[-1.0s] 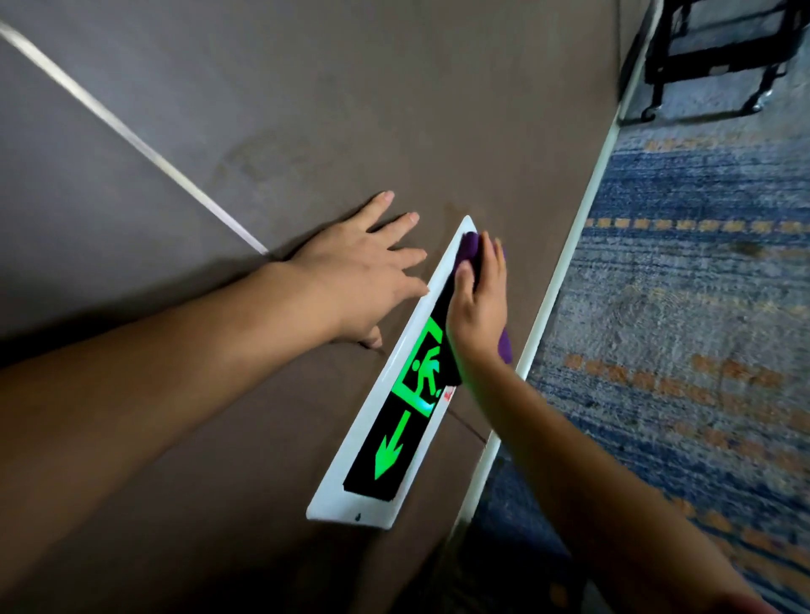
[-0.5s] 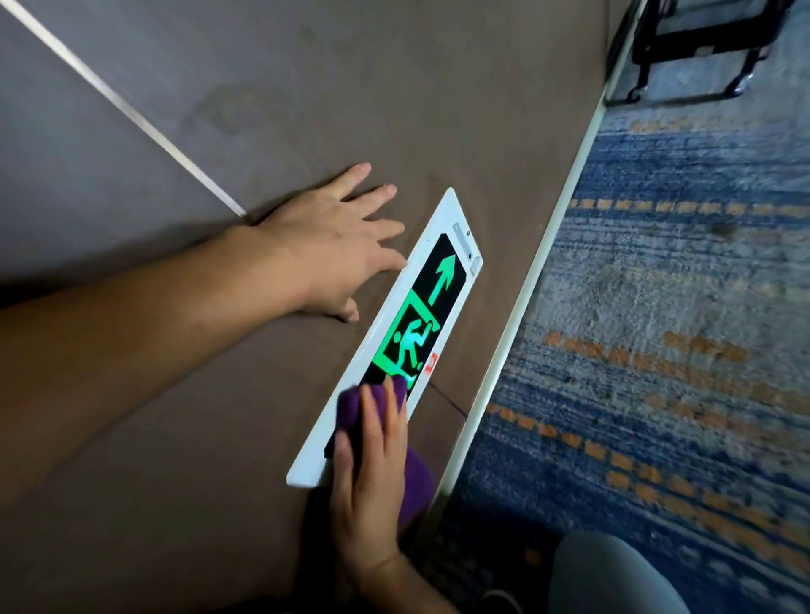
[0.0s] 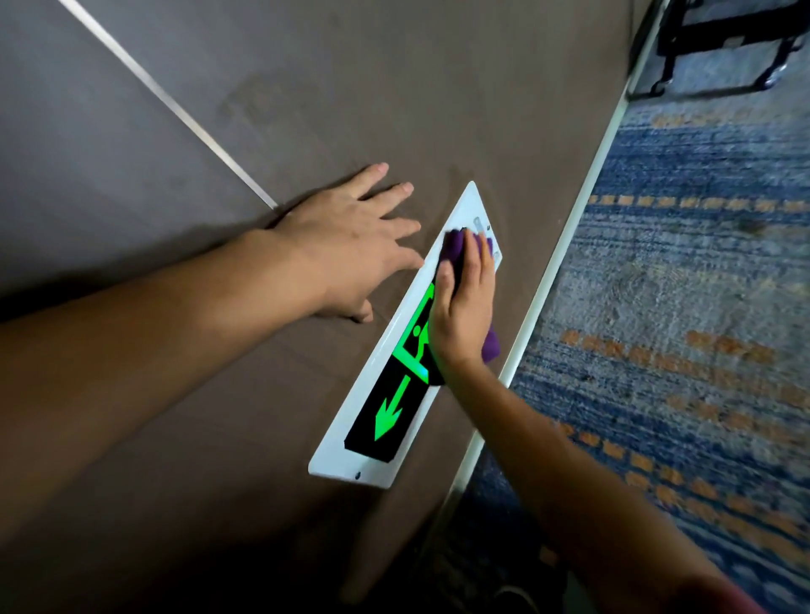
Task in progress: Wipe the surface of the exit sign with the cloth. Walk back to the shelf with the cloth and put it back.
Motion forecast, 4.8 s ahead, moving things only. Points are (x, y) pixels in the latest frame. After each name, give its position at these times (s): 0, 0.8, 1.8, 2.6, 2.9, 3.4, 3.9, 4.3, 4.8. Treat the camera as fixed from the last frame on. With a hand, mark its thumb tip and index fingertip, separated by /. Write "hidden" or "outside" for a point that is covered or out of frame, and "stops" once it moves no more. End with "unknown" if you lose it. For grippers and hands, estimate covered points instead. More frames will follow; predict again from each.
purple cloth: (464, 294) (427, 373) (482, 389) (586, 401) (583, 452) outside hidden hidden hidden
left hand: (378, 315)/(425, 252) (381, 316)/(422, 251) (422, 302)/(431, 244) (563, 428)/(546, 403) (581, 413)/(550, 384) (749, 391)/(709, 338) unknown
right hand: (446, 265)/(467, 236) (392, 356)/(407, 319) (499, 342)/(507, 329) (613, 354)/(620, 321) (640, 396)/(652, 357) outside unknown

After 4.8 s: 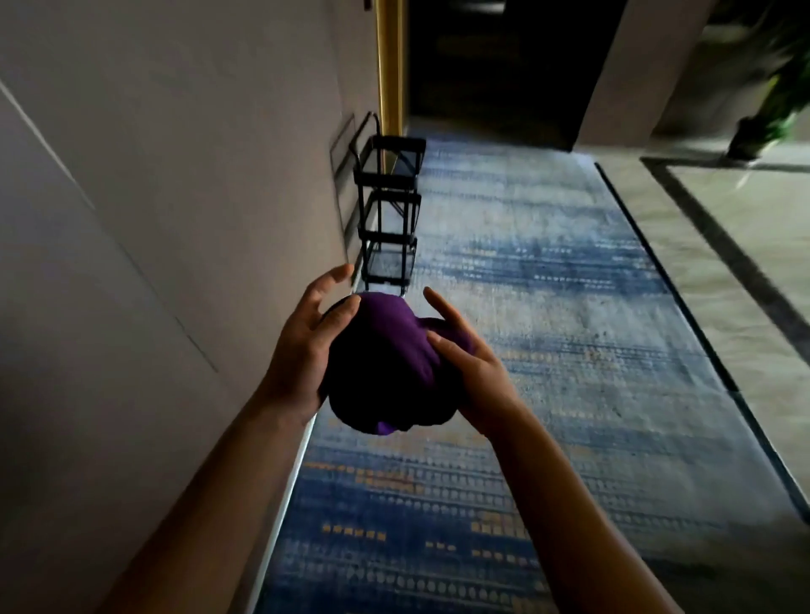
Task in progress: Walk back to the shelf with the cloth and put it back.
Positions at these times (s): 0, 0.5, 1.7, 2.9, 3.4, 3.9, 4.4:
purple cloth: (390, 362) (403, 250) (538, 222) (510, 124) (469, 103) (428, 109) (402, 140)
left hand: (359, 303)/(358, 269) (332, 163)/(334, 134) (530, 159)/(534, 134) (495, 112)/(490, 112) (459, 76)/(453, 79) (420, 89)/(404, 91) (391, 142)/(372, 138)
right hand: (421, 339)/(419, 296) (477, 200)/(466, 163) (591, 206)/(595, 177) (524, 99)/(524, 101) (493, 81)/(482, 94) (440, 97)/(440, 88) (407, 132)/(397, 124)

